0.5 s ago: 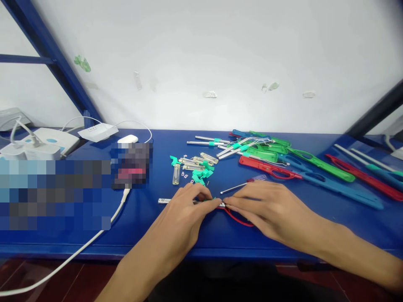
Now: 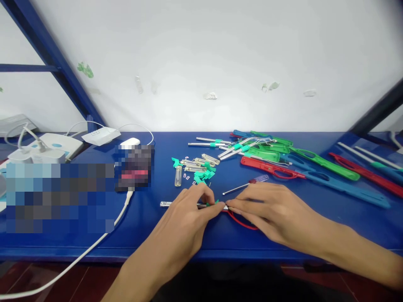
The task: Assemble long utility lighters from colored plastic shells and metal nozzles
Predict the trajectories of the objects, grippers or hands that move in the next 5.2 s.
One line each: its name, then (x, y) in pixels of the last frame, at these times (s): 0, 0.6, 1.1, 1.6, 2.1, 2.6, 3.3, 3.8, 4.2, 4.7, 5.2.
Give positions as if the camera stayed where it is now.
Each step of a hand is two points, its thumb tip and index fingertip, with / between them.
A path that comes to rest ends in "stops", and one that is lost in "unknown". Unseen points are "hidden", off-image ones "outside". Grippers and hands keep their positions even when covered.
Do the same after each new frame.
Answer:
left hand: (202, 210)/(228, 210) (210, 208)/(215, 211) (211, 206)/(217, 211) (202, 207)/(215, 214) (202, 209)/(214, 213) (199, 210)/(213, 216) (198, 210)/(212, 216) (198, 211)/(213, 217) (200, 210)/(216, 215) stops
right hand: (241, 208)/(226, 209) (241, 210)/(228, 211) (241, 209)/(228, 211) (241, 212)/(228, 211) (243, 211)/(229, 207) (240, 212)/(228, 212) (239, 210)/(226, 211) (242, 208)/(229, 211) (238, 203)/(231, 209) stops

